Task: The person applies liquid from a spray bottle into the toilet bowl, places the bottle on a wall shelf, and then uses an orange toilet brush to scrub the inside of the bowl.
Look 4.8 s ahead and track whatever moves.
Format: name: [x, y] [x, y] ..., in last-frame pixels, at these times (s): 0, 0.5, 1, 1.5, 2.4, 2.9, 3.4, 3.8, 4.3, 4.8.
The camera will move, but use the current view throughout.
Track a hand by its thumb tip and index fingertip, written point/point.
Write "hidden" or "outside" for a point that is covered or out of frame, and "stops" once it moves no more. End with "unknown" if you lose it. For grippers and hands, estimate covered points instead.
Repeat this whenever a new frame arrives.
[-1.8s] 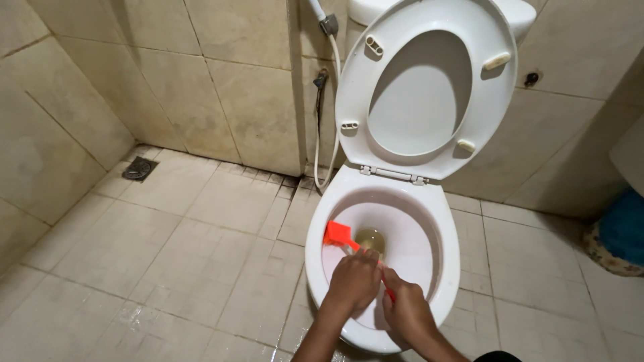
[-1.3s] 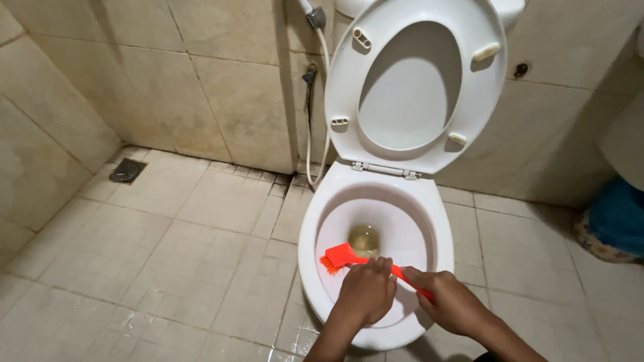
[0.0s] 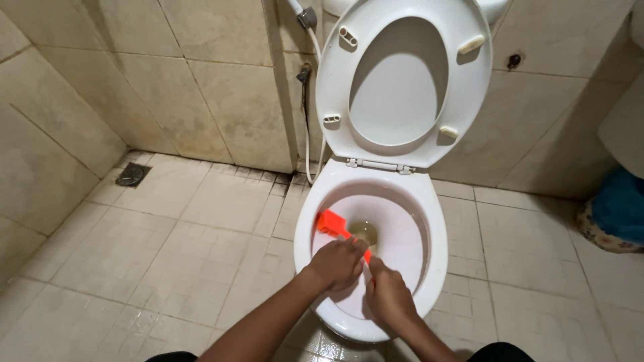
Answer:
orange toilet brush: [354, 243] [351, 234] [360, 246] [358, 257] [366, 255] [379, 264] [365, 257] [365, 251] [377, 264] [360, 245]
left hand: [361, 264]/[363, 246] [357, 257]/[359, 239] [367, 272]/[368, 248] [365, 284]/[363, 263] [372, 280]/[376, 253] [383, 288]/[387, 259] [368, 279]/[371, 253] [373, 271]/[372, 248] [387, 287]/[386, 259] [369, 266]/[369, 243]
right hand: [373, 280]/[371, 264] [363, 272]/[362, 258] [385, 287]/[381, 268] [394, 297]/[380, 279] [409, 292]/[387, 261] [433, 294]/[399, 266] [396, 272]/[391, 280] [403, 289]/[385, 257] [411, 274]/[414, 287] [399, 281]/[382, 253]

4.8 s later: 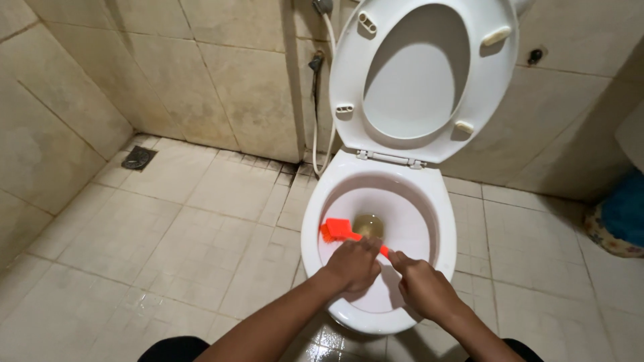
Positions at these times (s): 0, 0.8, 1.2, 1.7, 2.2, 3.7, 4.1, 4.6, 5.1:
orange toilet brush: [368, 242] [378, 259] [369, 250] [383, 261] [380, 256] [374, 256] [382, 260] [376, 254] [377, 253]
left hand: [377, 264]/[377, 241] [388, 284]/[386, 256] [377, 273]/[376, 247] [394, 289]/[393, 256] [391, 282]/[385, 259] [384, 279]/[382, 250] [392, 286]/[391, 253] [386, 280]/[383, 248] [388, 279]/[382, 250]
right hand: [408, 281]/[391, 252] [421, 299]/[399, 271] [412, 283]/[385, 253] [436, 295]/[402, 265] [422, 286]/[403, 269] [418, 292]/[396, 262] [428, 296]/[402, 264] [418, 291]/[395, 262] [412, 293]/[391, 258]

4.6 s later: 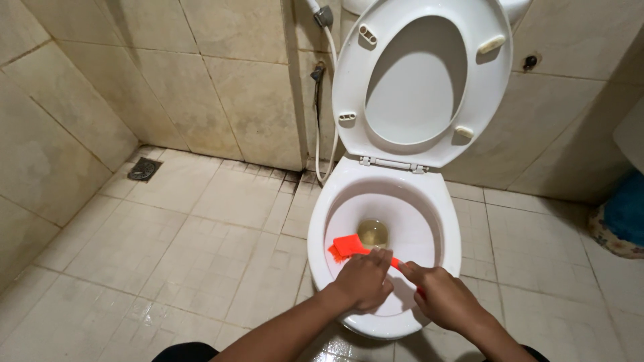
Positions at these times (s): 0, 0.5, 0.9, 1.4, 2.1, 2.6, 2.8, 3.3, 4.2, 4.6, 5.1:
orange toilet brush: [378, 257] [380, 256] [373, 257] [368, 245] [373, 221] [372, 220] [375, 239] [403, 256] [407, 261] [407, 265] [412, 267]
left hand: [389, 284]/[386, 252] [391, 282]/[385, 254] [383, 288]/[379, 259] [377, 274]/[375, 245] [378, 249]/[383, 223] [376, 244]/[383, 222] [385, 259]/[388, 241] [404, 286]/[417, 263] [397, 283]/[419, 261] [396, 286]/[421, 264] [398, 291]/[422, 266]
right hand: [421, 294]/[398, 265] [416, 297]/[394, 262] [407, 298]/[389, 266] [395, 285]/[384, 255] [389, 254]/[384, 225] [389, 253]/[385, 228] [395, 260]/[388, 242] [426, 281]/[422, 266] [424, 295]/[418, 269] [429, 289]/[437, 292] [430, 291]/[436, 313]

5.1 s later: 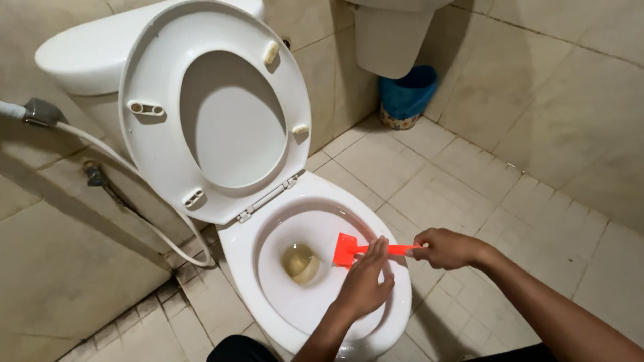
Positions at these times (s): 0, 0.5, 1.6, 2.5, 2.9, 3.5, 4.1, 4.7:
orange toilet brush: [380, 249] [363, 230] [344, 227] [356, 231] [359, 229] [363, 232] [337, 233] [352, 228]
left hand: [391, 277]/[384, 241] [374, 259]/[363, 223] [360, 255]/[345, 222] [365, 257]/[354, 223] [368, 257]/[356, 223] [374, 255]/[362, 224] [349, 254]/[335, 227] [360, 247]/[348, 221]
right hand: [409, 253]/[424, 261] [387, 238]/[393, 234] [370, 237]/[379, 230] [378, 241]/[387, 238] [380, 240]/[393, 236] [385, 243]/[399, 241] [359, 243]/[370, 235] [371, 236]/[384, 232]

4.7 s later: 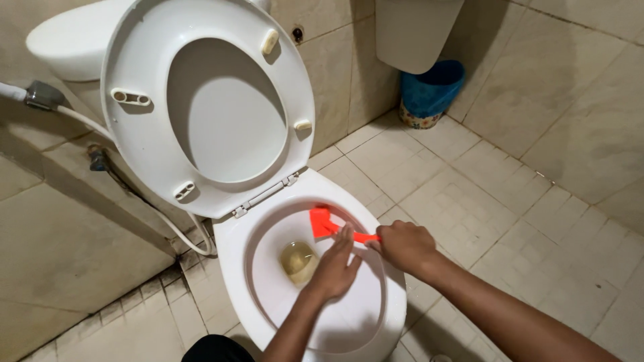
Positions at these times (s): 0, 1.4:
orange toilet brush: [351, 235] [366, 243]
left hand: [358, 256]/[348, 227] [373, 265]/[363, 232]
right hand: [370, 247]/[386, 243] [383, 250]/[400, 252]

